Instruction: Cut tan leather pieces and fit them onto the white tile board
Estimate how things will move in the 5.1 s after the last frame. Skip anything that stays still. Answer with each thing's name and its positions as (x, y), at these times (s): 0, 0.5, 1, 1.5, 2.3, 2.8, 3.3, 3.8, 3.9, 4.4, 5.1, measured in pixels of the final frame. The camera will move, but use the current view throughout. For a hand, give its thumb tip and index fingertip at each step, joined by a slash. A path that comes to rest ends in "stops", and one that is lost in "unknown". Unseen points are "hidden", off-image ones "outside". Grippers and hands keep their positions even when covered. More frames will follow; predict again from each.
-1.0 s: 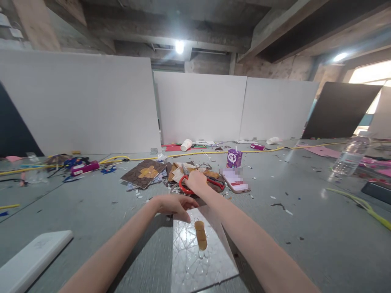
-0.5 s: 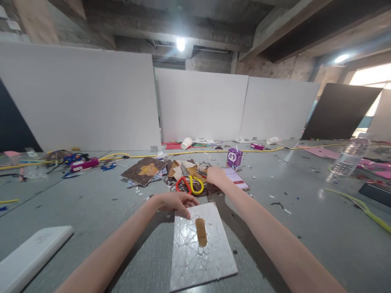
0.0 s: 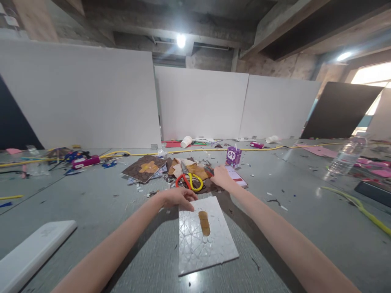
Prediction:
white tile board: (205, 234) (214, 241) (214, 236) stops
red and black utility knife: (208, 178) (216, 187) (213, 183) (220, 183) (232, 191) (236, 190) (236, 191) (233, 198) (233, 199) (233, 198) (232, 208)
left hand: (194, 213)/(199, 204) (207, 218)/(212, 213) (205, 232)/(212, 233) (203, 222)/(204, 216) (207, 229)/(215, 214) (206, 229)/(212, 219) (205, 221)/(206, 213) (204, 221)/(208, 214) (204, 221)/(209, 215) stops

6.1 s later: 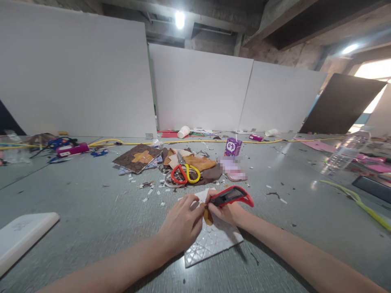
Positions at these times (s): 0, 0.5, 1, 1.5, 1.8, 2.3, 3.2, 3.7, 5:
red and black utility knife: (231, 196) (234, 187) (229, 190) (228, 193) (229, 189) (230, 188) (231, 189) (232, 187) (230, 190)
left hand: (201, 216)/(206, 211) (200, 213)/(201, 204) (199, 214)/(202, 203) (199, 213)/(202, 202) (200, 213)/(202, 202) (200, 213)/(202, 202) (200, 213)/(202, 211) stops
right hand: (210, 205)/(210, 208) (210, 192)/(206, 189) (207, 206)/(204, 204) (207, 208)/(204, 206) (208, 205)/(206, 204) (208, 205)/(205, 203) (209, 205)/(207, 205) (210, 205)/(209, 203) (208, 207)/(206, 205)

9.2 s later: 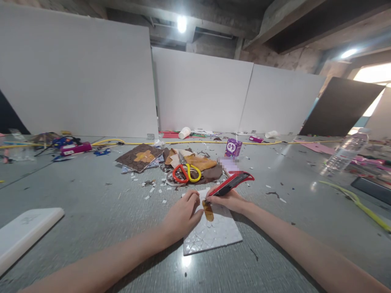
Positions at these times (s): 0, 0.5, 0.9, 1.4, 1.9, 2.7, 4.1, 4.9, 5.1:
red and black utility knife: (229, 184) (228, 187) (228, 186) (228, 187) (227, 187) (227, 184) (220, 189) stops
left hand: (201, 209)/(202, 208) (201, 210)/(202, 208) (201, 210)/(202, 208) (201, 209)/(202, 208) (202, 209)/(202, 208) (200, 210)/(202, 200) stops

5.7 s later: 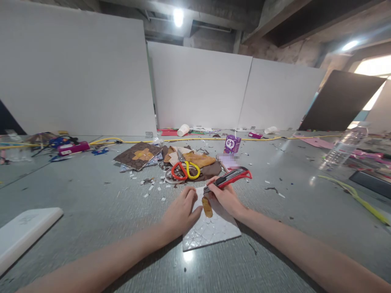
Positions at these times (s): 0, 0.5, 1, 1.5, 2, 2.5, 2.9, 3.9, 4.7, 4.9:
red and black utility knife: (229, 178) (219, 183) (215, 184) (210, 188) (211, 183) (212, 183) (228, 173) (227, 175) (229, 176) (223, 180)
left hand: (200, 206)/(201, 201) (199, 206)/(201, 199) (200, 205)/(201, 201) (200, 205)/(201, 200) (200, 206)/(201, 201) (200, 205)/(201, 201) (201, 205)/(205, 201) (203, 208)/(210, 202) (202, 212)/(207, 208) (202, 214)/(206, 211)
right hand: (209, 186)/(208, 187) (205, 192)/(209, 193) (202, 192)/(211, 196) (201, 195)/(207, 198) (201, 193)/(208, 197) (202, 191)/(209, 196) (211, 180)/(216, 187) (209, 184)/(212, 186) (210, 184)/(212, 187) (207, 188)/(211, 190)

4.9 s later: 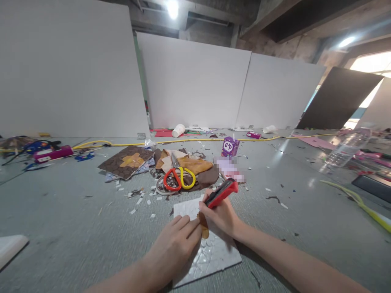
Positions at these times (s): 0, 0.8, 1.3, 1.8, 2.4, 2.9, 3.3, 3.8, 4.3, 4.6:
red and black utility knife: (221, 194) (223, 188) (226, 184) (215, 186) (214, 188) (214, 188) (216, 188) (215, 188) (213, 190) (225, 189)
right hand: (203, 203)/(207, 206) (202, 199)/(206, 202) (204, 194)/(210, 188) (200, 198)/(209, 192) (199, 200)/(208, 192) (199, 201)/(208, 195) (200, 199)/(209, 194) (200, 199)/(210, 194) (198, 203)/(207, 197) (201, 199)/(213, 202)

